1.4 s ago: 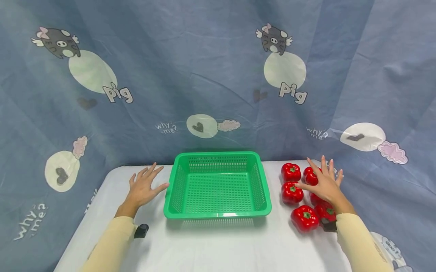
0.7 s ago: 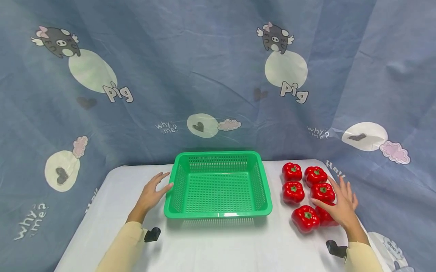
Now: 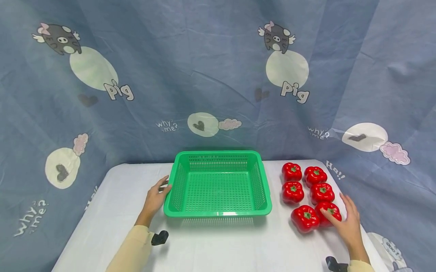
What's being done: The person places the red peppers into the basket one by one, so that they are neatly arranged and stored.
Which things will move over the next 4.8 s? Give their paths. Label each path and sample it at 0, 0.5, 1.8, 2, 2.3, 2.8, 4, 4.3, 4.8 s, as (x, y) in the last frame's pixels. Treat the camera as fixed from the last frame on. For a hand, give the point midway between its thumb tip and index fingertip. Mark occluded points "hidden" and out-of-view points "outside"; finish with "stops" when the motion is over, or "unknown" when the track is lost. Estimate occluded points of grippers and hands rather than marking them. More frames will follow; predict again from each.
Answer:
red bell pepper: (328, 214) (328, 214) (329, 216) (329, 216) (330, 217) (336, 215) (317, 190) (308, 185) (293, 175)
right hand: (325, 200) (324, 205) (323, 211) (323, 211) (326, 214) (334, 210) (315, 186) (306, 180) (293, 172)

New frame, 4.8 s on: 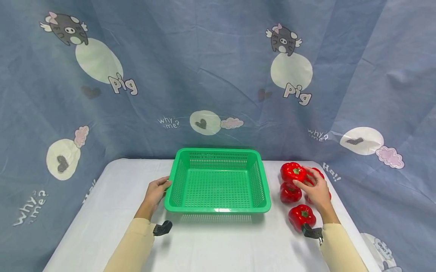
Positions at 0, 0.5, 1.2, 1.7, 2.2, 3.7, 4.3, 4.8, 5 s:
red bell pepper: (294, 174) (279, 167) (254, 164) (242, 163) (232, 162) (208, 165) (200, 167) (194, 169) (193, 168)
right hand: (292, 172) (277, 164) (251, 161) (240, 160) (228, 159) (205, 162) (196, 164) (191, 165) (189, 165)

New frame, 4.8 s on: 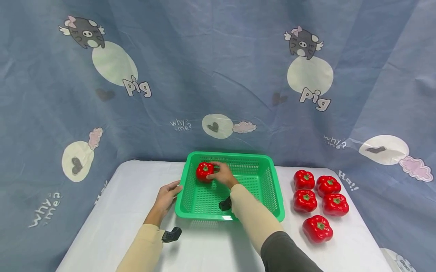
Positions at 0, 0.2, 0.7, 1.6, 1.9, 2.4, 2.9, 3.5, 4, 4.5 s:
right hand: (201, 169) (200, 169) (199, 167) (215, 166) (226, 169) (237, 177) (252, 182) (270, 188) (289, 195) (302, 201)

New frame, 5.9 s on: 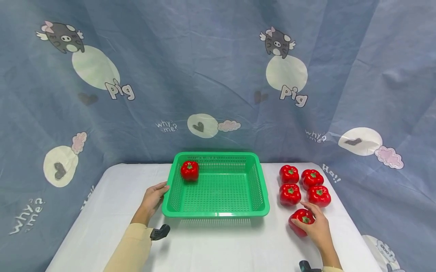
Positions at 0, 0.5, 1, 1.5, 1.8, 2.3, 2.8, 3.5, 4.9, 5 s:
red bell pepper: (302, 222) (300, 223) (299, 222) (297, 221) (296, 218) (294, 213) (292, 202) (288, 193) (256, 170) (253, 169)
right hand: (289, 209) (287, 215) (290, 215) (289, 215) (289, 213) (288, 207) (286, 198) (282, 189) (252, 168) (249, 166)

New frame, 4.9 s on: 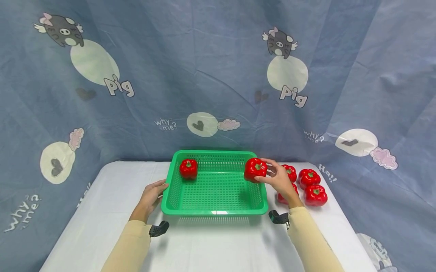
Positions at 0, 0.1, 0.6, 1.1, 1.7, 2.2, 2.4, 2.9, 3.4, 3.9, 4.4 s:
red bell pepper: (255, 169) (253, 168) (243, 167) (234, 166) (224, 166) (218, 167) (216, 167) (211, 170) stops
right hand: (251, 167) (249, 165) (237, 163) (230, 163) (219, 163) (212, 165) (210, 165) (206, 167) (205, 166) (209, 165) (216, 166)

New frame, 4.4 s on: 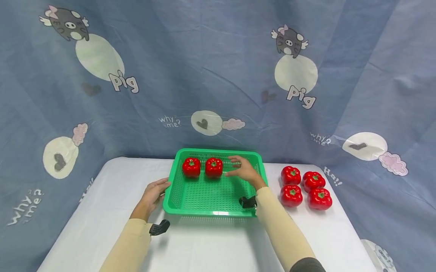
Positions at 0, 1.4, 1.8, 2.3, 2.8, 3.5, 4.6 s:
right hand: (219, 166) (261, 173) (271, 176) (280, 182) (281, 188) (280, 192) (281, 194)

